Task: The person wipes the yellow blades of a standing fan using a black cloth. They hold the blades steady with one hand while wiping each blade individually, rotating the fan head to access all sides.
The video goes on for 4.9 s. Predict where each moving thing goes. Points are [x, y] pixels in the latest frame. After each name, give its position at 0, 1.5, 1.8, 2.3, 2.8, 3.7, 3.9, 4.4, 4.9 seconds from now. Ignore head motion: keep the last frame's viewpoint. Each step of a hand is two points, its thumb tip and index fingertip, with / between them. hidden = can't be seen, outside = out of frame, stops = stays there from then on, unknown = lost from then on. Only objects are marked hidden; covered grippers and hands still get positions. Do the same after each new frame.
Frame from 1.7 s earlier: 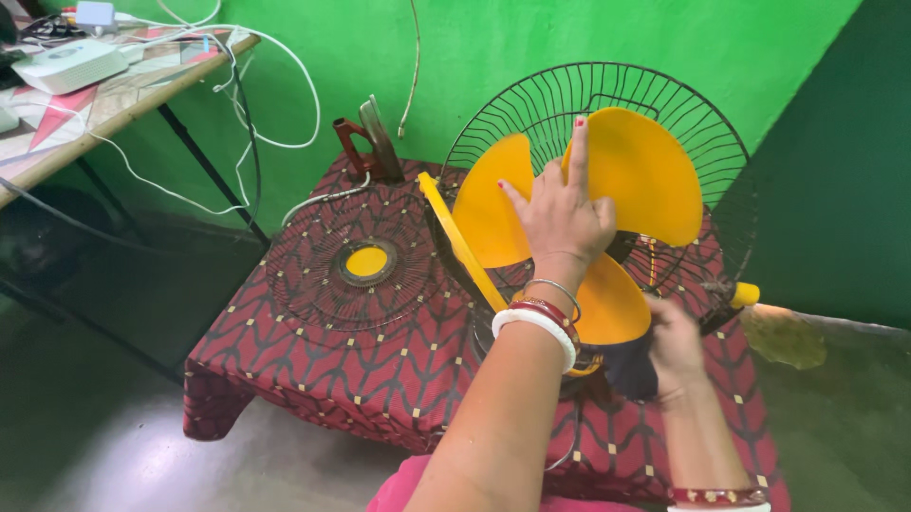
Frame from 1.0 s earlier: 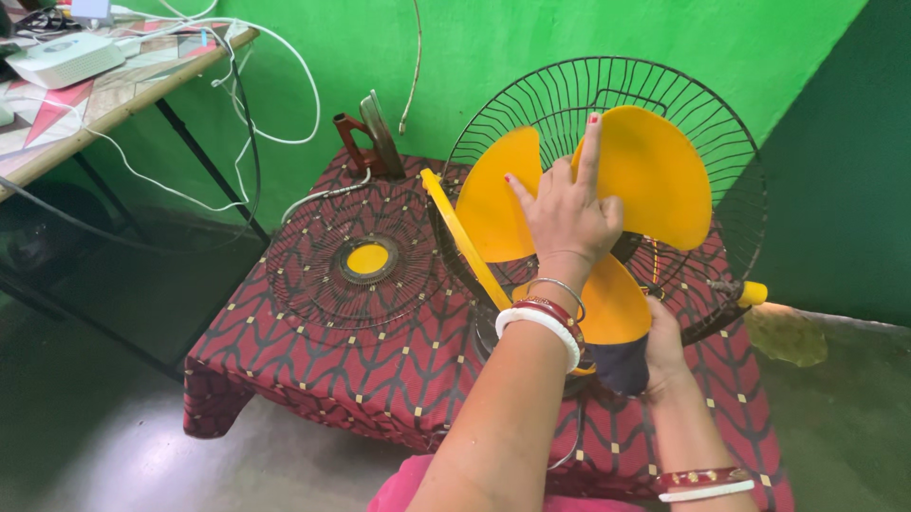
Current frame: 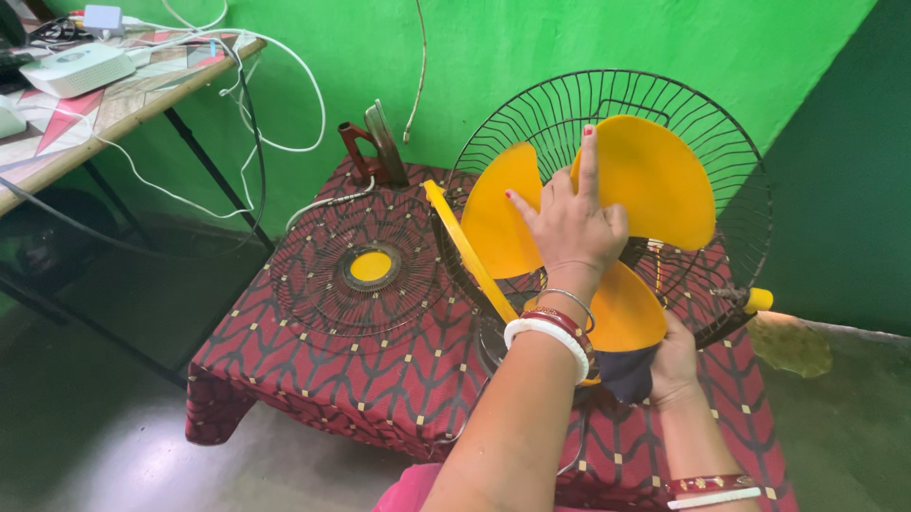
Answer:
black cloth: [626, 373] [622, 371] [630, 366] [658, 338] [659, 327] [637, 335] [683, 312] [654, 281] [651, 314]
left hand: [611, 208]/[589, 130] [614, 209]/[597, 130] [615, 210]/[608, 131] [609, 209]/[592, 130] [612, 215]/[604, 135] stops
right hand: [653, 305]/[620, 299] [646, 301]/[619, 296] [653, 299]/[626, 290] [681, 288]/[639, 274] [665, 278]/[633, 272] [628, 314]/[615, 305] [686, 308]/[687, 267] [682, 296]/[676, 267] [663, 283]/[621, 278]

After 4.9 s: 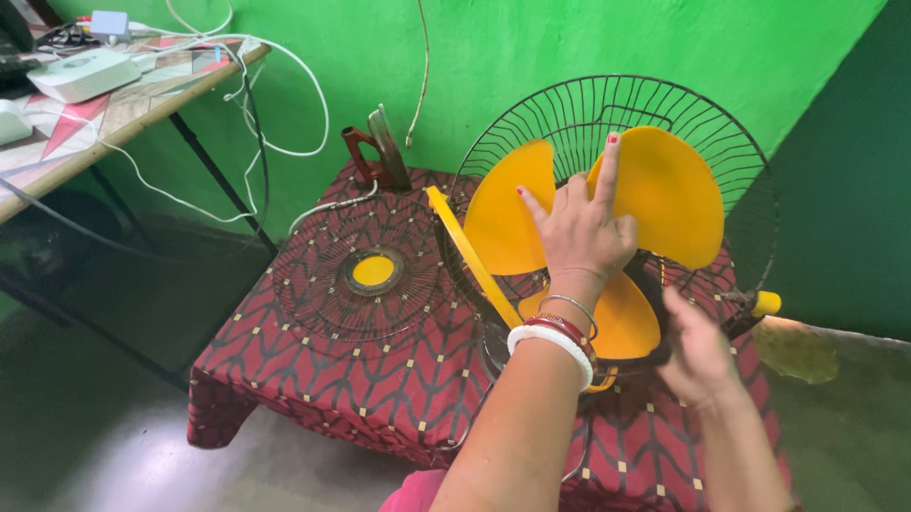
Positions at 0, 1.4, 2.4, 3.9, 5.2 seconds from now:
black cloth: [656, 320] [670, 338] [621, 373] [666, 343] [669, 337]
right hand: [668, 289]/[626, 284] [681, 316]/[645, 307] [615, 289]/[591, 289] [658, 290]/[627, 290] [679, 300]/[646, 292]

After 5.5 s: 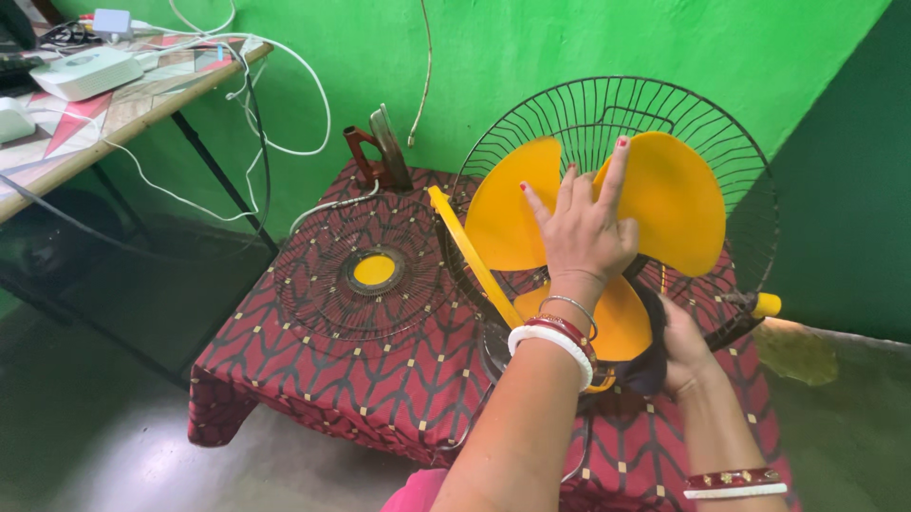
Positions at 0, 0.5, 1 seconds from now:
black cloth: [648, 356] [620, 370] [648, 370]
left hand: [622, 217]/[621, 140] [628, 224]/[645, 145] [620, 217]/[609, 139]
right hand: [646, 287]/[613, 284] [600, 279]/[577, 284] [654, 299]/[621, 295]

